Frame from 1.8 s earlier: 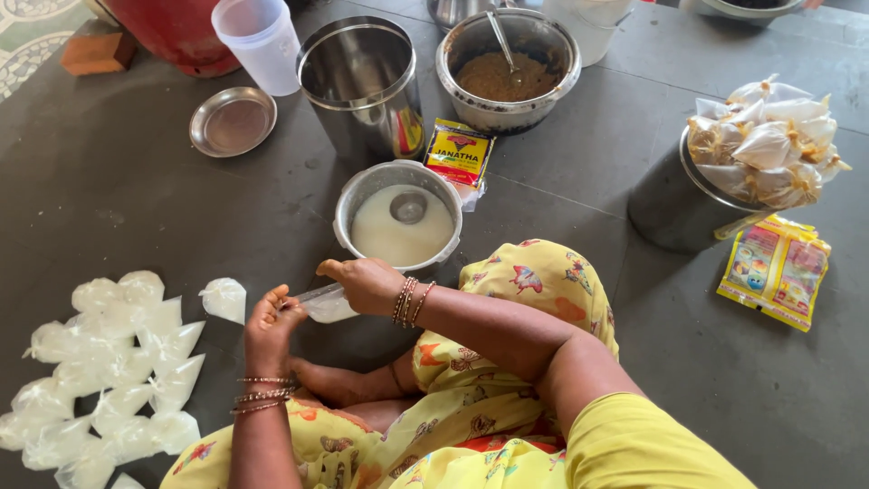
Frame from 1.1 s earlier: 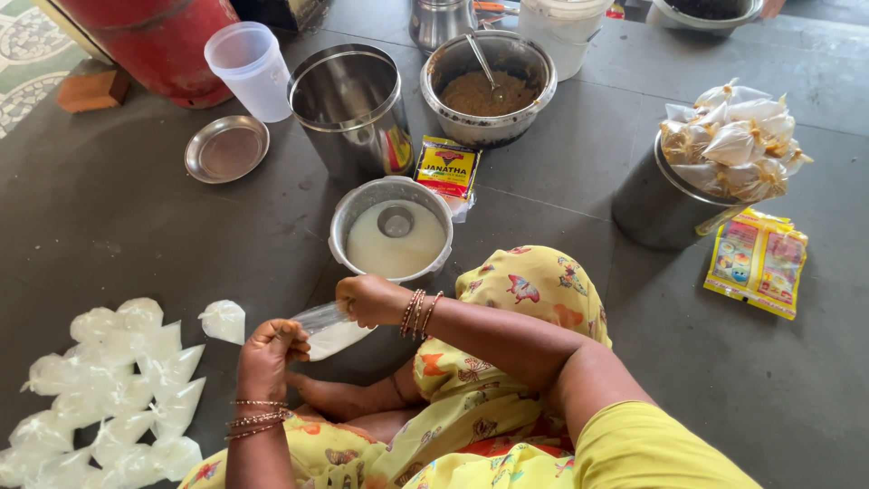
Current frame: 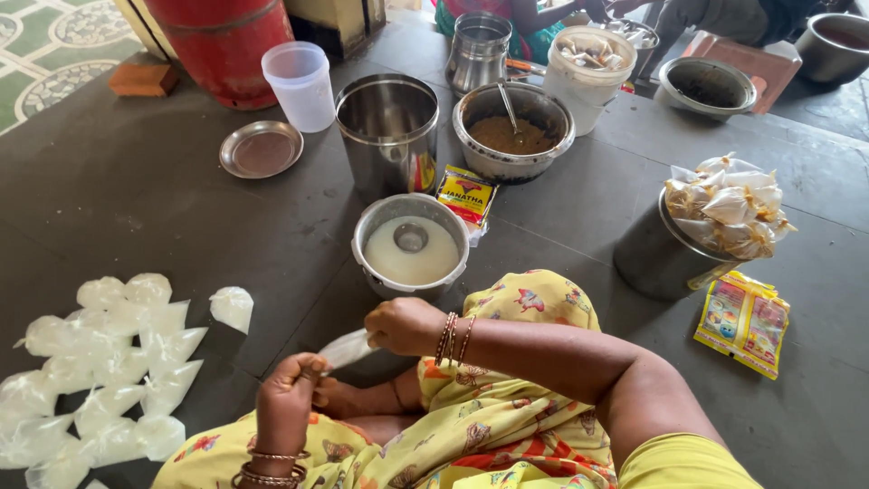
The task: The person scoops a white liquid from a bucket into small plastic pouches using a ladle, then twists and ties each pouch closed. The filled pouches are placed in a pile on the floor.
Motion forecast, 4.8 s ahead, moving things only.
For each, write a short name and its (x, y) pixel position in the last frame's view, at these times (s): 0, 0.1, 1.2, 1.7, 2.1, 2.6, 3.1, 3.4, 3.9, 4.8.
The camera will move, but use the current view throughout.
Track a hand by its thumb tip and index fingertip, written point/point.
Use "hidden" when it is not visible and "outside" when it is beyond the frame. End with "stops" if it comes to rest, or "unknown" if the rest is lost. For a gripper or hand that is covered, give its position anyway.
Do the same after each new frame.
small plastic pouch of white liquid: (346, 349) (345, 347) (395, 375) (377, 310) (394, 352) (376, 347) (384, 349) (389, 351) (394, 357) (400, 376)
left hand: (318, 365)/(325, 366) (321, 371)/(326, 374) (357, 376)/(358, 391) (313, 311)/(316, 315) (353, 335)/(345, 338) (356, 349)/(351, 331) (371, 352)/(362, 341) (373, 351)/(364, 343) (366, 365)/(374, 346) (369, 386)/(371, 388)
right hand: (374, 345)/(378, 337) (378, 341)/(383, 338) (418, 351)/(421, 350) (399, 277)/(392, 272) (412, 324)/(400, 317) (388, 328)/(383, 326) (391, 335)/(378, 328) (418, 350)/(387, 327) (404, 347)/(412, 338) (421, 357)/(422, 353)

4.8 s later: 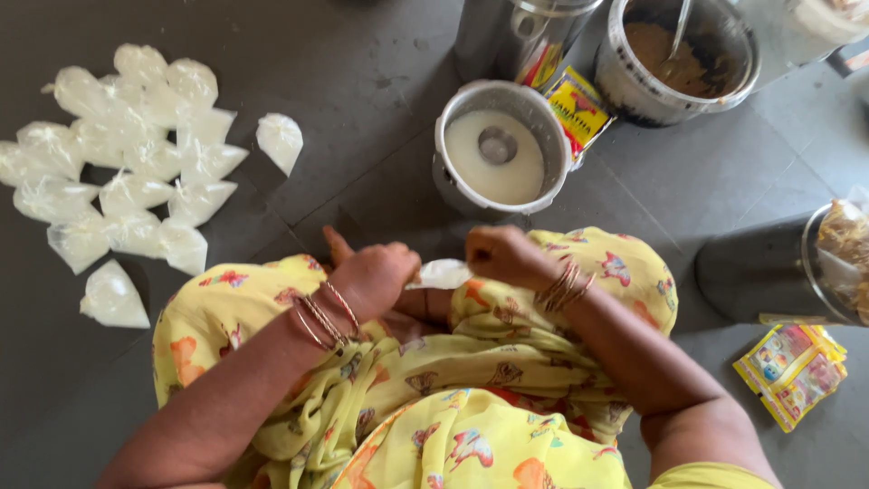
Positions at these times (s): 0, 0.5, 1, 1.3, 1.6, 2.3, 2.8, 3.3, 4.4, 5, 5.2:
small plastic pouch of white liquid: (443, 274) (428, 259) (440, 322) (430, 308) (419, 285) (439, 283) (443, 287) (440, 290) (409, 239) (411, 259) (417, 272)
left hand: (409, 272)/(409, 274) (406, 228)/(406, 247) (428, 271)/(430, 289) (412, 269)/(404, 273) (412, 262)/(398, 259) (418, 258)/(422, 245) (421, 264)/(431, 241) (415, 269)/(425, 248) (404, 246)/(407, 250) (404, 258)/(409, 262) (411, 267)/(413, 268)
right hand: (471, 266)/(473, 262) (463, 282)/(461, 271) (447, 300)/(442, 287) (432, 266)/(425, 258) (438, 252)/(421, 246) (435, 249)/(431, 236) (429, 248)/(424, 240) (426, 258)/(421, 228) (429, 253)/(424, 237) (416, 265)/(426, 268) (420, 268)/(429, 272)

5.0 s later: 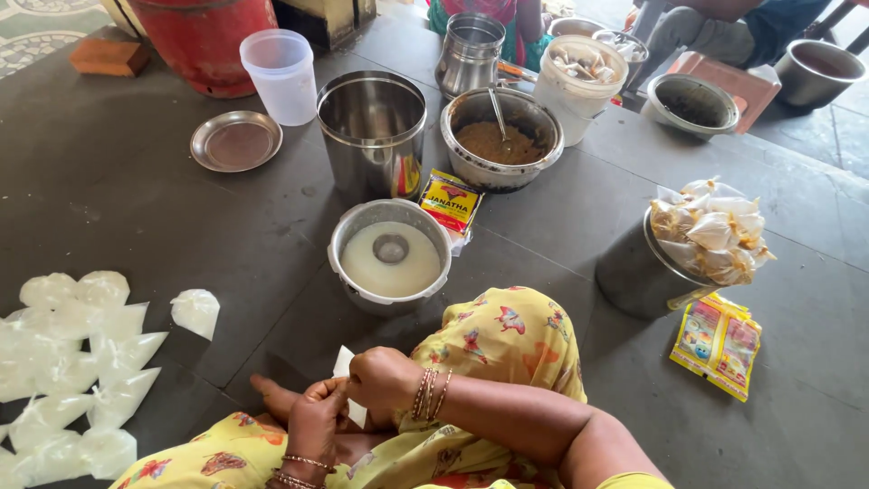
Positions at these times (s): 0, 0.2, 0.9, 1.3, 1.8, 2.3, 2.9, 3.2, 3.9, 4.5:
small plastic pouch of white liquid: (348, 380) (358, 391) (372, 416) (378, 395) (371, 389) (381, 397) (380, 388) (381, 385) (376, 383) (368, 372)
left hand: (343, 382)/(350, 384) (352, 388)/(357, 389) (347, 422)/(349, 402) (362, 402)/(351, 399) (362, 397)/(367, 384) (374, 400)/(368, 398) (378, 401)/(370, 390) (374, 396)/(368, 391) (359, 391)/(355, 389) (348, 364)/(341, 365)
right hand: (351, 385)/(364, 384) (357, 386)/(368, 387) (382, 387)/(395, 378) (396, 382)/(403, 379) (387, 379)/(384, 373) (389, 381)/(382, 382) (388, 381)/(384, 380) (389, 375)/(373, 365) (381, 368)/(376, 353) (382, 352)/(377, 343)

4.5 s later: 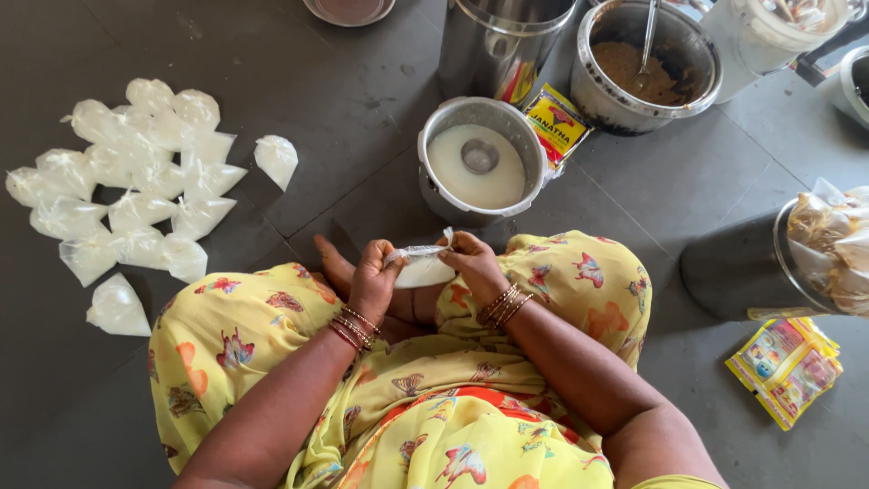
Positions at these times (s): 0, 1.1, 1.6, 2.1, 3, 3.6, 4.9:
small plastic pouch of white liquid: (422, 268) (420, 273) (412, 262) (404, 257) (405, 272) (401, 293) (400, 225)
left hand: (407, 254)/(400, 253) (398, 251)/(398, 247) (377, 244)/(383, 247) (372, 239)/(372, 241) (390, 255)/(388, 246) (382, 277)/(372, 282) (358, 197)/(363, 203)
right hand: (440, 254)/(438, 244) (443, 240)/(444, 236) (422, 263)/(427, 233) (429, 264)/(422, 249) (427, 268)/(429, 263) (425, 295)/(432, 303) (419, 189)/(426, 189)

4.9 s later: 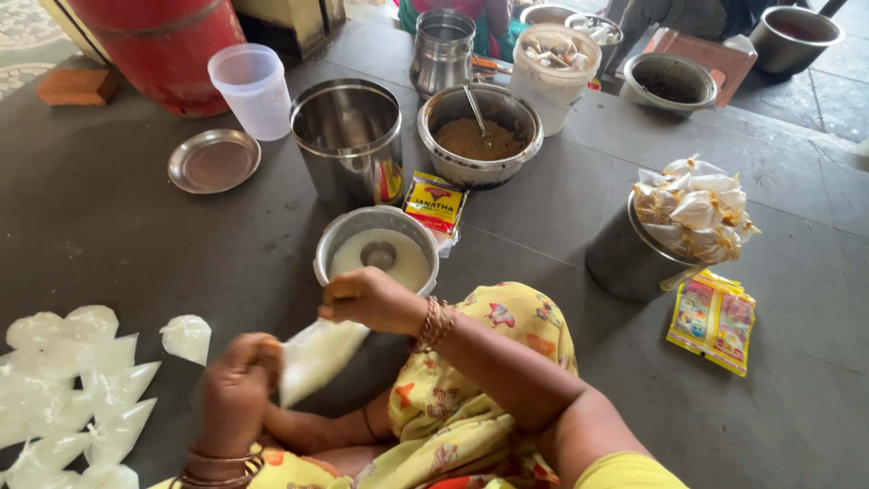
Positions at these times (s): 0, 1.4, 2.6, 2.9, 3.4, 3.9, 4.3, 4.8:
small plastic pouch of white liquid: (319, 357) (340, 385) (352, 363) (337, 380) (334, 356) (345, 351) (342, 365) (345, 363)
left hand: (268, 349)/(276, 352) (340, 371)/(322, 377) (336, 360)/(324, 355) (335, 359)/(326, 359) (336, 348)/(328, 348) (340, 356)/(331, 350) (332, 353)/(333, 346) (331, 373)/(330, 366)
right hand: (323, 317)/(330, 313) (335, 361)/(329, 357) (347, 350)/(344, 336) (346, 366)/(341, 352) (341, 356)/(344, 351) (349, 361)/(353, 369) (347, 355)/(350, 362) (355, 363)/(367, 364)

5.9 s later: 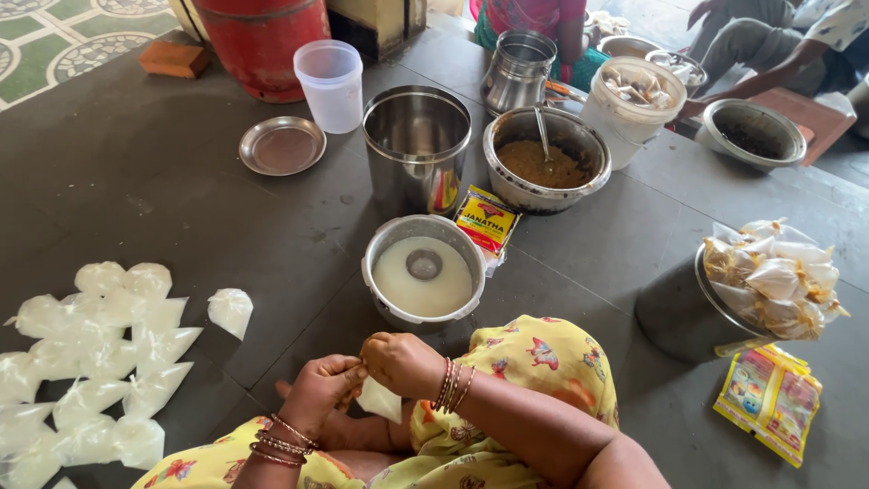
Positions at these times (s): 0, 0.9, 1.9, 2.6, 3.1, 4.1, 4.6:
small plastic pouch of white liquid: (379, 398) (367, 389) (361, 399) (370, 384) (383, 379) (386, 366) (265, 361)
left hand: (363, 368)/(370, 371) (355, 378)/(353, 367) (361, 365)/(357, 358) (371, 365)/(372, 372) (378, 358)/(371, 348) (375, 339)/(379, 341) (242, 323)/(245, 328)
right hand: (367, 371)/(373, 365) (365, 377)/(358, 368) (365, 375)/(364, 369) (380, 390)/(388, 380) (400, 378)/(407, 380) (390, 353)/(396, 353) (404, 338)/(406, 335)

